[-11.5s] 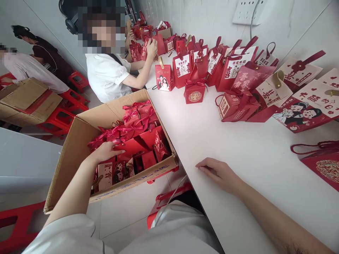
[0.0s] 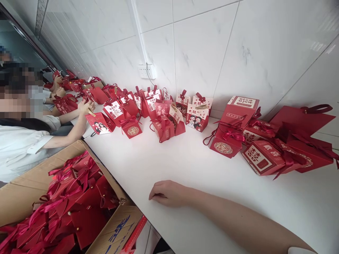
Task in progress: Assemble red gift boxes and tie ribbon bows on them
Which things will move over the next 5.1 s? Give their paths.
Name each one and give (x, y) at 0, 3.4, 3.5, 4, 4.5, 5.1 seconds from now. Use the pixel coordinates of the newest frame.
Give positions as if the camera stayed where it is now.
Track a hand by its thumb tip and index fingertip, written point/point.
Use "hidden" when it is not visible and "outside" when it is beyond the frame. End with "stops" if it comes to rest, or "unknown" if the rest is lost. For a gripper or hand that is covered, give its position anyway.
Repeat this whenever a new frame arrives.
right hand: (155, 199)/(150, 203) (157, 203)/(154, 209) stops

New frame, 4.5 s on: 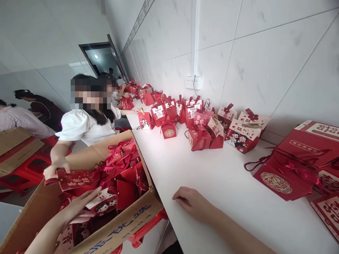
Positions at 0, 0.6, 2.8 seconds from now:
left hand: (99, 188)/(100, 190) (93, 191)/(92, 192) (39, 213)/(28, 239)

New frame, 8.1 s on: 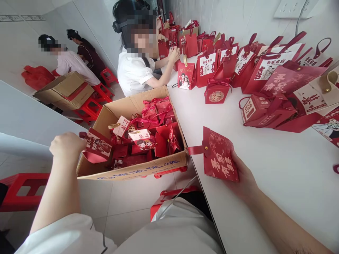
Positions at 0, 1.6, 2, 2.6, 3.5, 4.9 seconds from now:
red gift box with gold characters and red strap: (219, 155) (228, 156) (230, 159) (229, 159) (157, 136) hidden
red gift box with printed picture panel: (97, 146) (110, 149) stops
left hand: (88, 141)/(76, 141) (140, 161)/(135, 161) (142, 157)/(138, 160) (134, 160)/(133, 158) (146, 124)/(144, 115) (149, 163)/(142, 161)
right hand: (229, 150)/(216, 148) (236, 151)/(220, 150) (236, 151)/(221, 151) (236, 151)/(221, 152) (170, 137)/(177, 126) (222, 158)/(216, 158)

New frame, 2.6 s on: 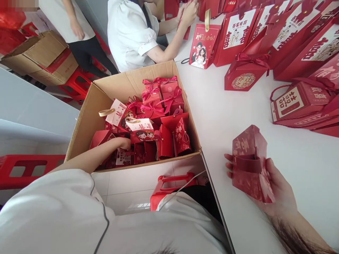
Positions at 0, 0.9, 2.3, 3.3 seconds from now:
red gift box with gold characters and red strap: (251, 164) (169, 138) hidden hidden
left hand: (131, 152)/(131, 150) (155, 121)/(150, 103) (150, 158)/(142, 156) (138, 123)/(134, 124)
right hand: (264, 158)/(239, 154) (193, 144)/(195, 123) (249, 167)/(237, 163) (252, 168)/(240, 165)

